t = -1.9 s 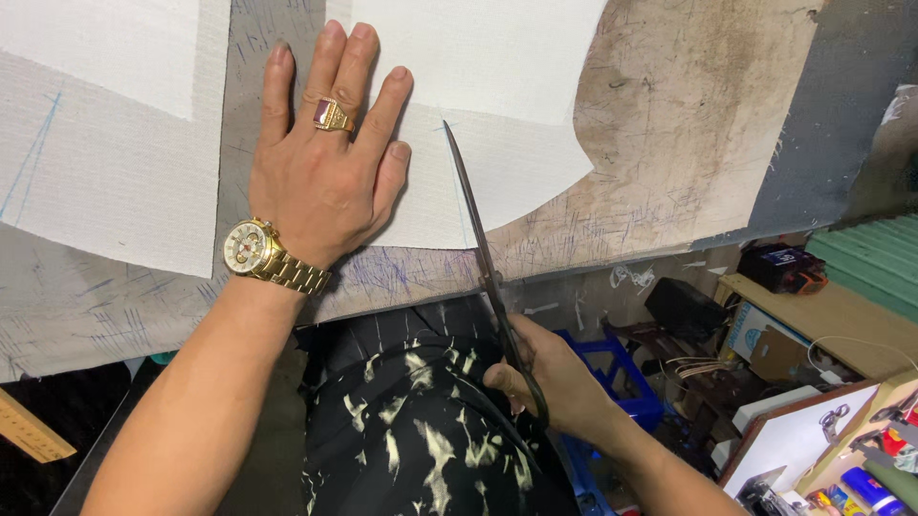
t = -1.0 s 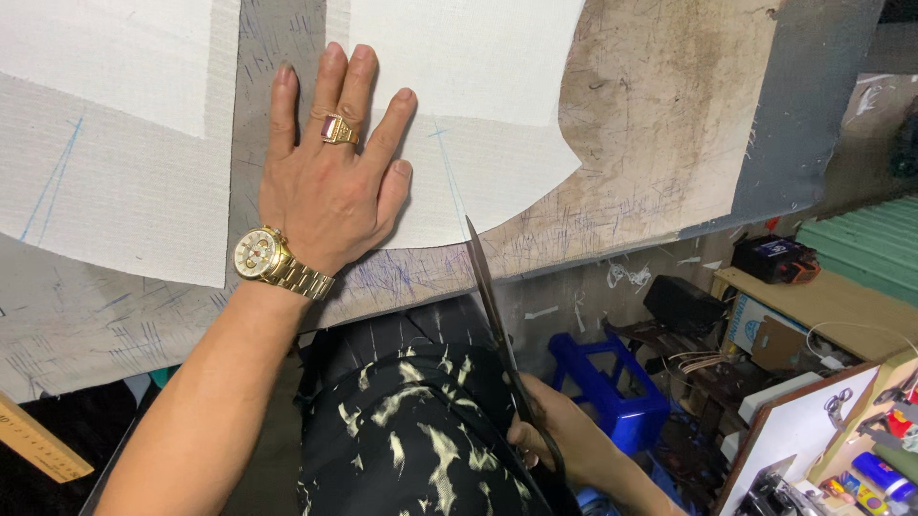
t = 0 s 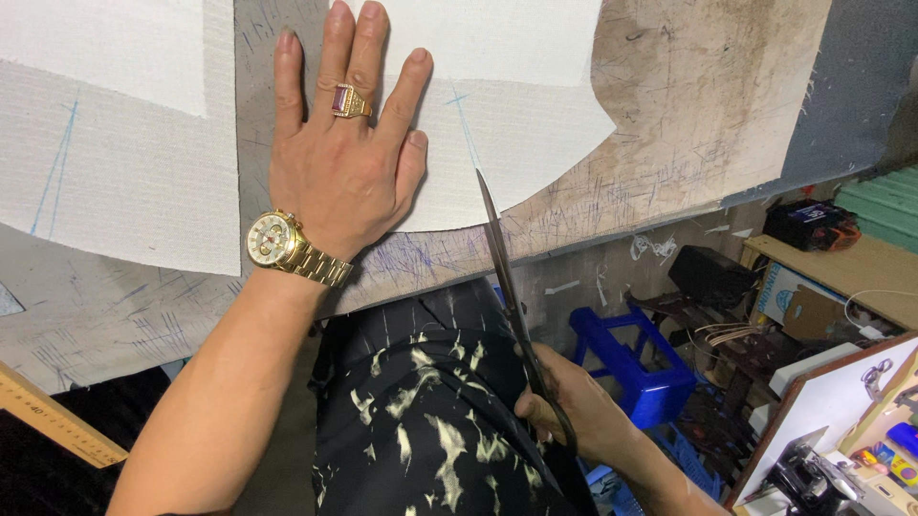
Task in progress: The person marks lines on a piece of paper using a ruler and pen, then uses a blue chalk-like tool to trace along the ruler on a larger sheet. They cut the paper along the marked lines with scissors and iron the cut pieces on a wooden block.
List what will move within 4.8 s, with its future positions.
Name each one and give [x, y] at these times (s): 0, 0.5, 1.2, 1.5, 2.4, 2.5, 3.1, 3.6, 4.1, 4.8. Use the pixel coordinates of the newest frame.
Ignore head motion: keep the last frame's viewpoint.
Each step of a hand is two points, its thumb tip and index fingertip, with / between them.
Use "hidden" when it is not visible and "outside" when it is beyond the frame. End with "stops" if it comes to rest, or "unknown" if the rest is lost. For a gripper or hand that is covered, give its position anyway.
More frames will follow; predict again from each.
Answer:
large metal tailor's scissors: [515, 315] [517, 314] [506, 286] [507, 287] [500, 263] [499, 263] [499, 262] [503, 268] [603, 341] [626, 280]
white pattern piece with dart: [485, 100] [494, 99] [489, 99] [493, 94] [497, 91] [498, 91] [498, 86] [495, 87] [329, 191] [329, 191]
left hand: [415, 126]/[428, 47] [414, 125]/[429, 49] [417, 124]/[427, 47] [417, 124]/[428, 47] [417, 123]/[428, 43] [417, 124]/[428, 44] [415, 121]/[426, 41] [412, 121]/[422, 41] [463, 242]/[511, 197] [486, 263]/[473, 220]
right hand: [515, 404]/[498, 364] [514, 400]/[499, 369] [503, 382]/[486, 330] [504, 380]/[489, 346] [489, 354]/[480, 318] [486, 353]/[481, 326] [485, 350]/[499, 340] [508, 366]/[492, 329] [634, 445]/[572, 387] [649, 376]/[596, 307]

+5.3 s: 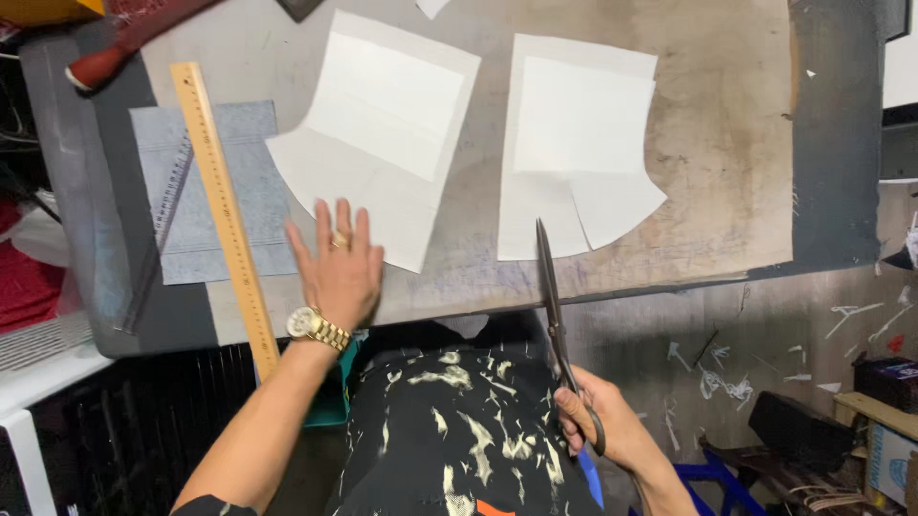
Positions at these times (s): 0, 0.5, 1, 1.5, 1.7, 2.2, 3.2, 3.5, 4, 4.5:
large metal tailor's scissors: [556, 337] [463, 390] [467, 363] [463, 354] [461, 351] [460, 350] [462, 351] [462, 351] [459, 333] [454, 325]
white pattern piece with dart: [376, 136] [400, 161] [396, 191] stops
left hand: [388, 248]/[373, 211] [407, 208]/[414, 167] [385, 233]/[384, 190] stops
right hand: [555, 390]/[537, 375] [455, 447]/[452, 453] [454, 424]/[453, 414] [451, 420]/[451, 393] [445, 416]/[448, 395] [445, 407]/[445, 391] [445, 408]/[450, 384] [444, 408]/[449, 387] [443, 400]/[451, 366] [435, 386]/[438, 363]

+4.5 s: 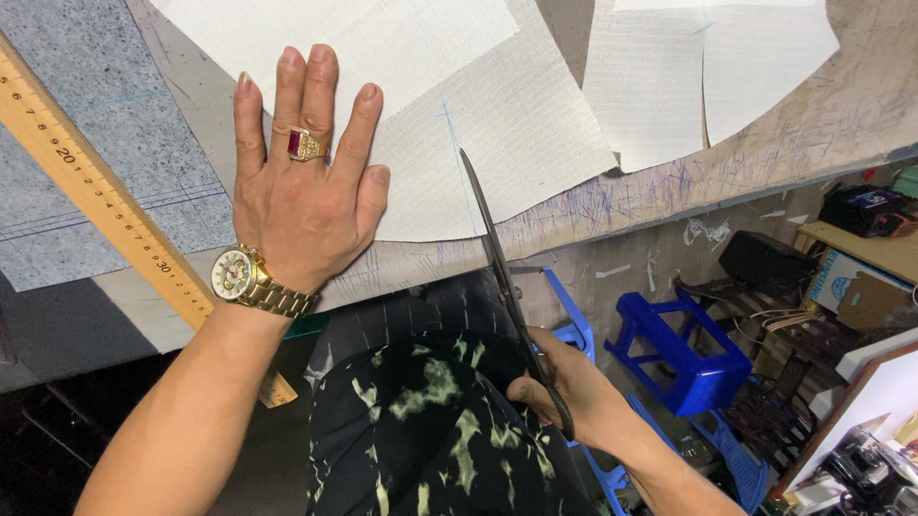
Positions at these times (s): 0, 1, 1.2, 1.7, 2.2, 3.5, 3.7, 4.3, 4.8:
large metal tailor's scissors: [506, 287] [502, 273] [499, 266] [501, 265] [510, 336] [494, 317] [494, 318] [494, 319] [490, 307]
right hand: [503, 385]/[489, 337] [500, 372]/[488, 325] [490, 365]/[485, 332] [493, 363]/[485, 327] [504, 424]/[493, 374] [479, 411]/[477, 375] [478, 410]/[476, 371] [478, 410]/[472, 357] [479, 404]/[477, 354]

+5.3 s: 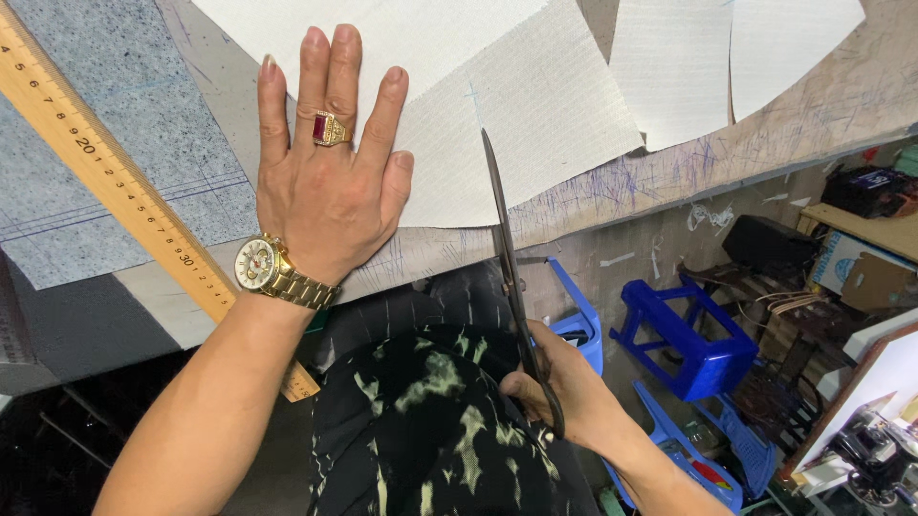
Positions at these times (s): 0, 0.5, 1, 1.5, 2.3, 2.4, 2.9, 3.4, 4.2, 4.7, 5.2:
large metal tailor's scissors: [514, 284] [512, 285] [516, 284] [511, 260] [522, 286] [543, 312] [639, 344] [805, 165] outside stops
white pattern piece with dart: [724, 57] [724, 57] [724, 57] [724, 57] [724, 57] [724, 57] [724, 57] [724, 57] outside outside outside
white pattern piece with dart: [430, 89] [431, 85] [424, 74] [424, 75] [409, 44] [399, 22] [403, 4] [403, 4] [236, 60] outside outside
left hand: [403, 143]/[402, 66] [402, 141]/[402, 67] [403, 143]/[401, 65] [403, 143]/[403, 63] [400, 145]/[401, 63] [394, 137]/[394, 51] [549, 328]/[552, 304] [451, 188]/[448, 161] outside outside unknown
right hand: [499, 378]/[490, 333] [498, 375]/[485, 324] [505, 381]/[498, 344] [490, 354]/[486, 309] [529, 397]/[506, 356] [554, 417]/[524, 371] [634, 424]/[596, 381] [771, 227]/[793, 209] outside outside outside

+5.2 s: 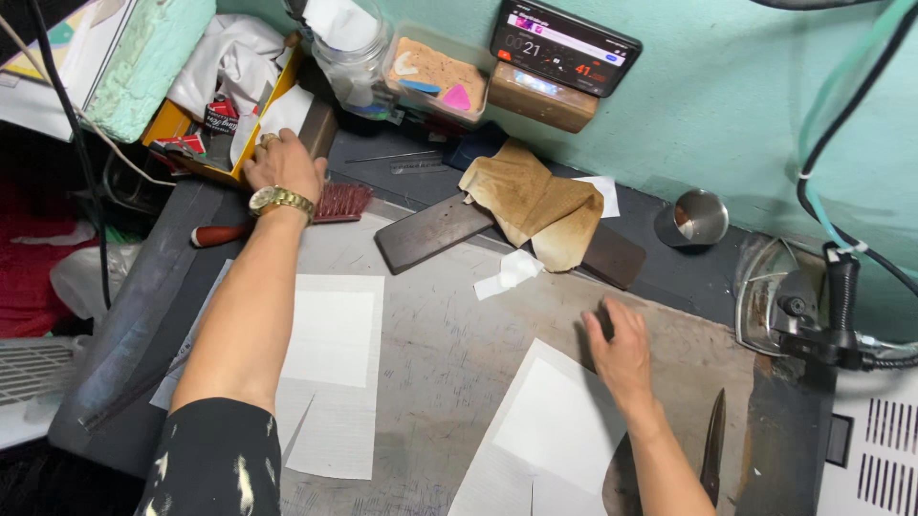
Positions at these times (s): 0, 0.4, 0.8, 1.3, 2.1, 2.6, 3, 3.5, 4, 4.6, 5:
white pattern piece with dart: [545, 437] [543, 447] [551, 487] [549, 434] [552, 403] [564, 402] [559, 398] [559, 398] [566, 401] [578, 400] [568, 390]
thick wooden block: [316, 132] [396, 256] [583, 380] [575, 354] [544, 346] [525, 341] stops
flat dark brown weight block: [614, 258] [614, 258] [614, 258] [614, 258] [636, 481] [623, 508] [609, 483] [604, 479] [624, 500] [628, 504] outside
left hand: [322, 162]/[288, 144] [355, 267]/[341, 260] [548, 352]/[540, 344] [527, 355]/[532, 352] [503, 364]/[507, 334] [550, 445]/[579, 427] [516, 410]/[529, 388] [469, 406]/[465, 376] [502, 382]/[510, 359] [523, 370]/[519, 359] [478, 394]/[472, 393]
right hand: [585, 318]/[601, 300] [585, 402]/[604, 385] [595, 428]/[590, 418] [602, 308]/[614, 286] [606, 512]/[650, 507] outside [566, 502]/[607, 502] [558, 497]/[602, 492] [573, 507]/[613, 508] [569, 502]/[607, 506] [559, 493]/[567, 483]

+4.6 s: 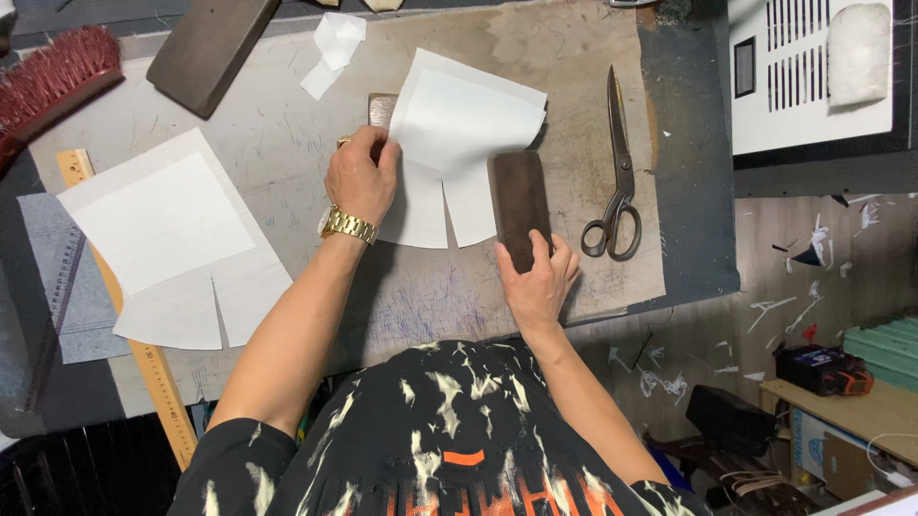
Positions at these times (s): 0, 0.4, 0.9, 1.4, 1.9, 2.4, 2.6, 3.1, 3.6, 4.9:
left hand: [393, 150]/[385, 142] [373, 202]/[369, 205] [375, 214]/[371, 222] stops
right hand: [497, 248]/[532, 234] [476, 242]/[482, 232] [454, 197]/[437, 177] [434, 225]/[433, 209] [430, 274]/[434, 256] [437, 285]/[440, 268] stops

